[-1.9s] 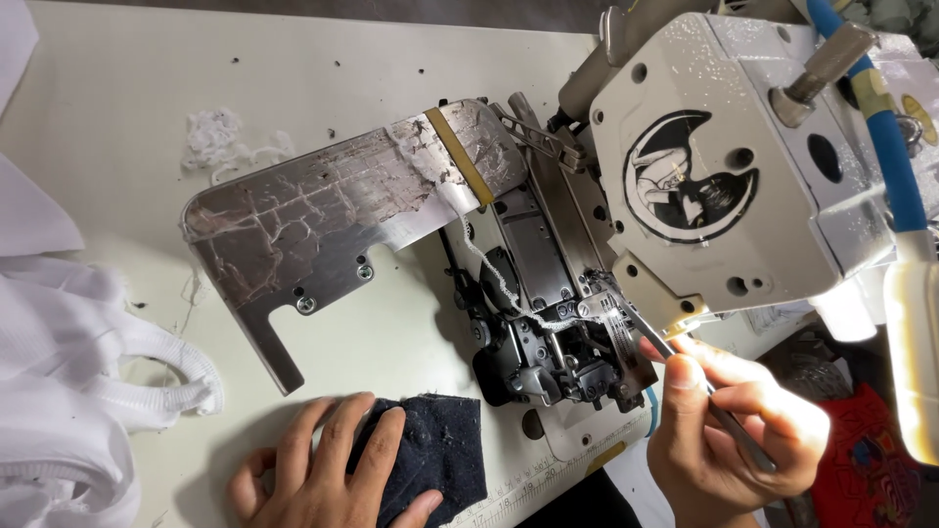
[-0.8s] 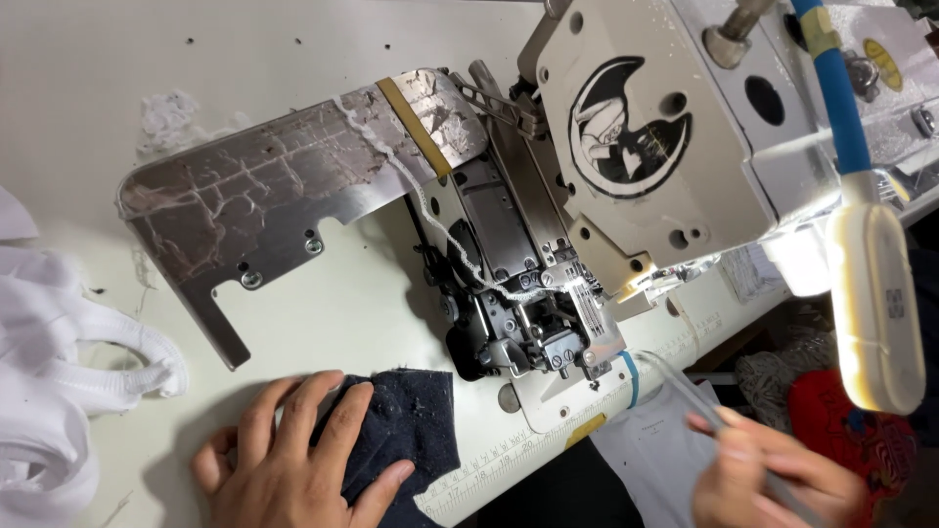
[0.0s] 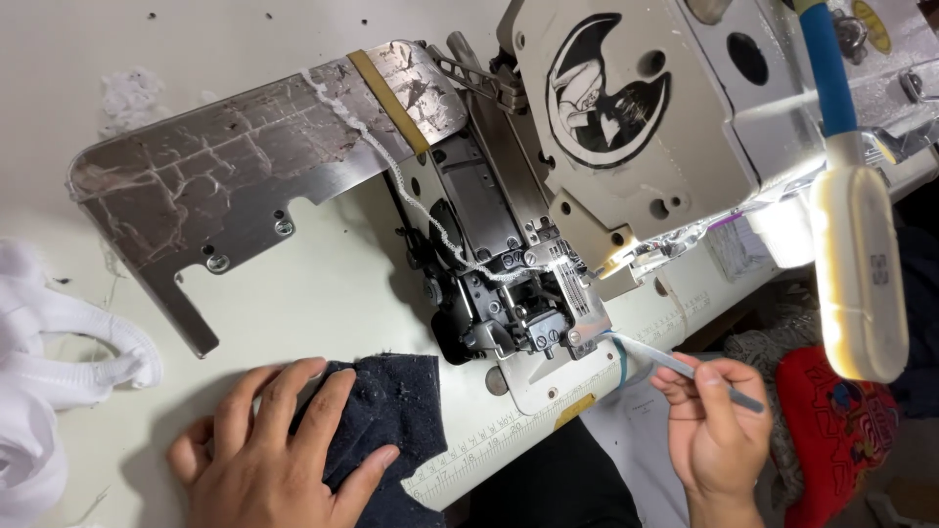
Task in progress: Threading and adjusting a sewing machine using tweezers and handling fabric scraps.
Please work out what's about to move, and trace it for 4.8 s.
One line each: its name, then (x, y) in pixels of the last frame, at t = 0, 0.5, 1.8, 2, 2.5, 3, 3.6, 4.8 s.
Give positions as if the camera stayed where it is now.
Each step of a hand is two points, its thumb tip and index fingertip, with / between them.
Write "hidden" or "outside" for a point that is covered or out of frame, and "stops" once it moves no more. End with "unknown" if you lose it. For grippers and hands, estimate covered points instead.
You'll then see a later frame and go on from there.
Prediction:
metal tweezers: (684, 370) (743, 423) (649, 316) (641, 313) (647, 331) (701, 418) (598, 377) (596, 378)
dark navy fabric scrap: (381, 419) (381, 419) (381, 419) (381, 419) (381, 419) (439, 332) (529, 242) (523, 266)
left hand: (389, 440)/(346, 377) (392, 442)/(349, 378) (360, 451)/(346, 388) (367, 454)/(347, 389) (358, 420)/(353, 405) (426, 378)/(435, 341) (539, 231)/(524, 211) (459, 297)/(475, 291)
right hand: (706, 372)/(704, 370) (760, 421)/(764, 426) (645, 323)/(669, 332) (631, 312)/(657, 318) (641, 332)/(666, 341) (728, 499)/(730, 422) (580, 402)/(599, 388) (587, 389)/(608, 404)

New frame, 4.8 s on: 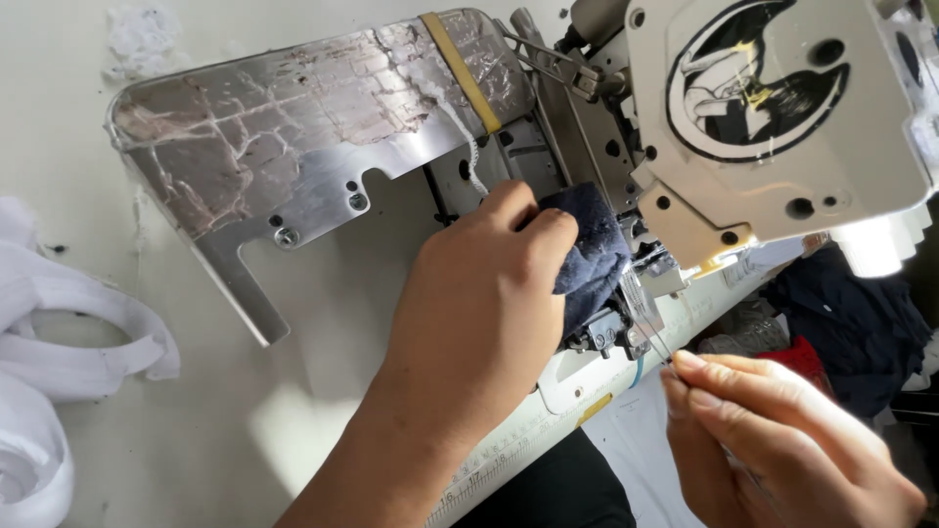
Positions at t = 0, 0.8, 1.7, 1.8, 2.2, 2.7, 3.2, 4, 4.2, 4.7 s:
metal tweezers: (675, 371) (689, 342) (689, 354) (688, 351) (701, 342) (682, 325) (639, 272) (638, 303) (637, 301) (668, 329)
dark navy fabric scrap: (587, 252) (613, 229) (543, 261) (528, 270) (517, 273) (516, 278) (501, 288) (506, 295) (506, 293) (511, 300)
left hand: (515, 282)/(537, 276) (555, 249)/(584, 239) (491, 259)/(492, 269) (477, 270)/(482, 274) (452, 270)/(441, 280) (458, 258)/(454, 275) (461, 270)/(458, 267) (464, 264)/(454, 259) (458, 261)/(451, 270) (466, 267)/(456, 276)
right hand: (663, 382)/(691, 398) (657, 334)/(677, 334) (668, 351)/(697, 355) (686, 353)/(717, 376) (694, 335)/(733, 352) (657, 293)/(687, 324) (613, 286)/(629, 327) (600, 302)/(627, 285) (614, 301)/(628, 281) (651, 317)/(653, 303)

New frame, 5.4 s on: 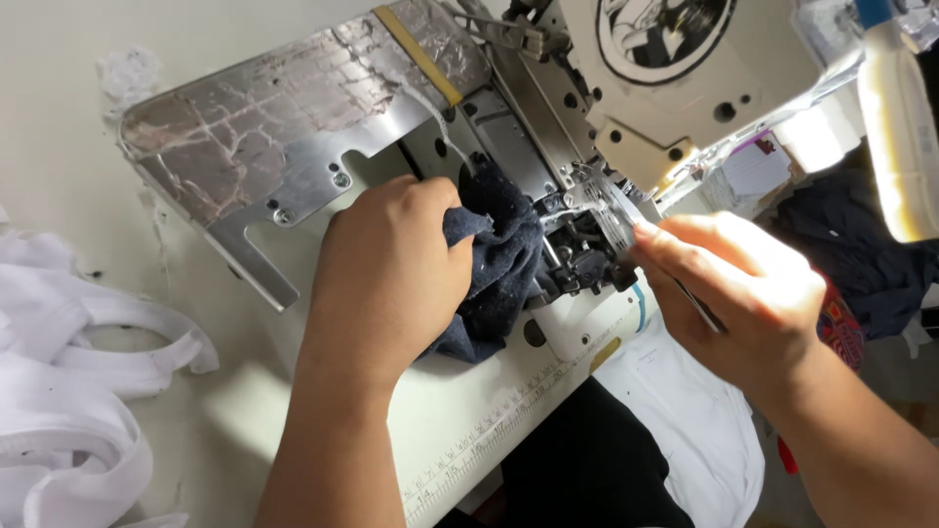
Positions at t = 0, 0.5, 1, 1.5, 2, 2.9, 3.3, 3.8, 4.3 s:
metal tweezers: (657, 252) (609, 228) (650, 235) (681, 256) (687, 250) (661, 250) (681, 260) (671, 255) (674, 252)
dark navy fabric scrap: (493, 261) (489, 271) (486, 284) stops
left hand: (458, 240)/(447, 227) (450, 241)/(450, 230) (461, 247)/(449, 237) (457, 245)/(450, 236) (456, 247)/(451, 238) (455, 248)/(447, 243) (455, 248)/(448, 245) stops
right hand: (638, 253)/(640, 236) (602, 215)/(610, 237) (635, 241)/(622, 229) (659, 239)/(668, 236) (658, 240)/(673, 221) (646, 221)/(650, 235) (657, 239)/(662, 234) (657, 226)/(656, 231) (651, 238)/(655, 225)

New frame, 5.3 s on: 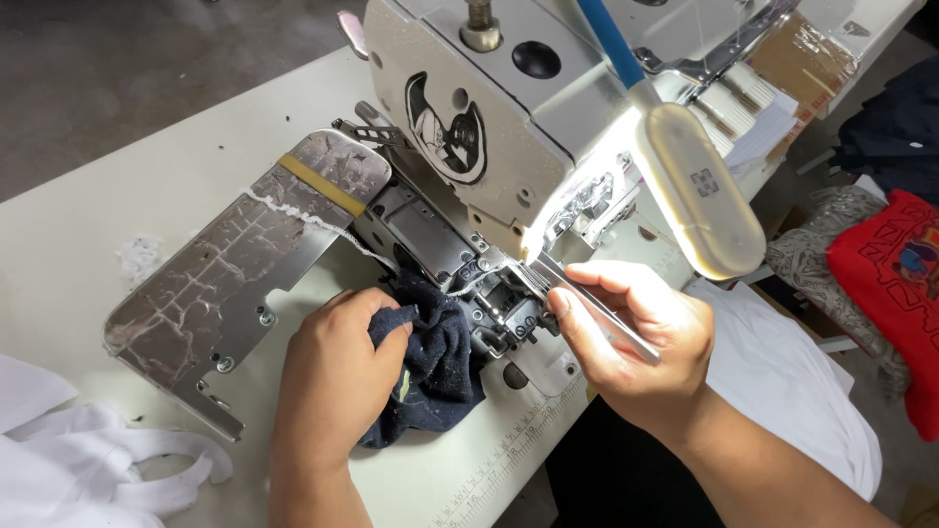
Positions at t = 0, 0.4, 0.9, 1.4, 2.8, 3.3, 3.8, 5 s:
metal tweezers: (594, 305) (578, 308) (581, 313) (588, 298) (609, 317) (628, 373) hidden hidden
dark navy fabric scrap: (433, 356) (433, 354) (432, 353) (434, 356) (434, 353) (429, 347) (396, 320) (392, 254)
left hand: (398, 328)/(395, 320) (399, 327)/(396, 322) (399, 326)/(395, 325) (400, 328)/(396, 322) (401, 329)/(395, 321) (401, 324)/(386, 343) (399, 319)/(399, 321) (413, 328)/(445, 298)
right hand: (560, 297)/(571, 274) (543, 288)/(558, 278) (543, 296)/(556, 291) (546, 281)/(562, 277) (569, 304)/(580, 306) (629, 381)/(634, 370) unknown

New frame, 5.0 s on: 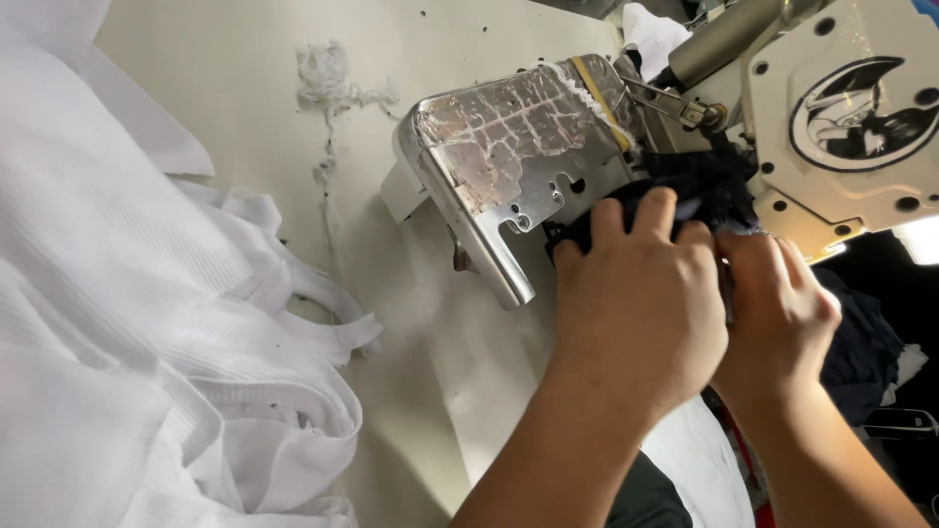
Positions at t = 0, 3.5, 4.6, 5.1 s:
metal tweezers: hidden (650, 422) hidden (684, 466)
dark navy fabric scrap: (682, 198) (574, 382) (604, 428) (604, 428)
hinged metal cloth plate with yellow tape: (514, 147) (514, 147) (514, 147) (536, 214)
white thread chain: (594, 106) (594, 106) (616, 188) (637, 187)
left hand: (695, 273)/(690, 262) (582, 421)/(571, 445) (550, 108)/(533, 133) (541, 159)/(543, 178)
right hand: (715, 255)/(715, 252) (663, 416)/(642, 428) unknown

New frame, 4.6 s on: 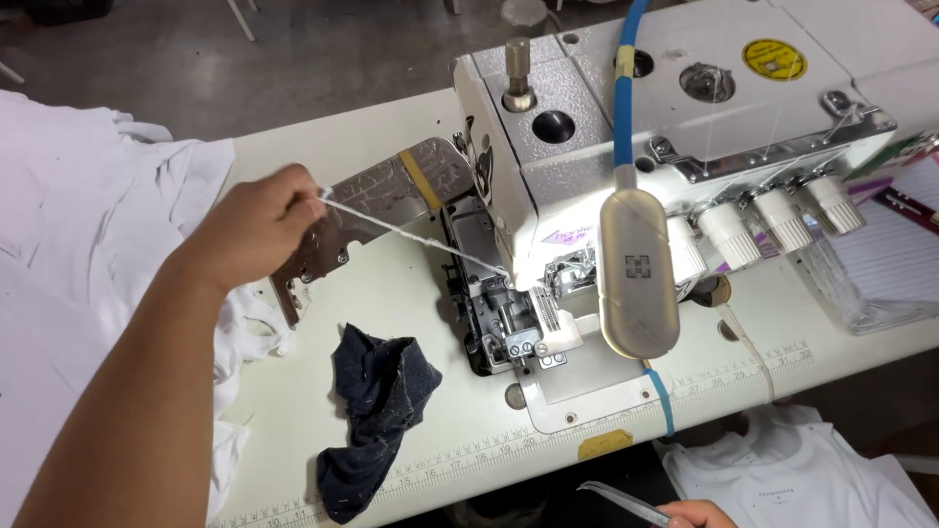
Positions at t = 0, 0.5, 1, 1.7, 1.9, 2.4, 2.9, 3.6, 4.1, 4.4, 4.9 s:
metal tweezers: hidden (643, 527) (532, 484) hidden hidden hidden hidden hidden hidden hidden hidden
dark navy fabric scrap: (376, 411) (376, 411) (400, 467) (734, 461) (730, 453) (718, 429) (670, 398) (774, 371) (501, 461) (397, 418) (569, 367)
hinged metal cloth plate with yellow tape: (367, 208) (380, 261) (389, 265) (481, 281) (464, 279) stops
white thread chain: (414, 238) (413, 236) (416, 247) (476, 289) (442, 289) (408, 323) (408, 323) (408, 323) (376, 358) (413, 364) (467, 343)
tangled clump of white thread: (291, 213) (291, 213) (291, 213) (291, 213) (291, 213) hidden hidden hidden hidden hidden (380, 421)
left hand: (312, 204)/(310, 219) (318, 233)/(314, 246) (329, 240)/(324, 255) (412, 261)/(422, 249) (373, 278)/(380, 282) (384, 230)/(382, 197) (410, 416)/(402, 359) (376, 440)/(379, 435) (303, 404)/(264, 460) (295, 406)/(281, 460) (361, 382)/(344, 417)

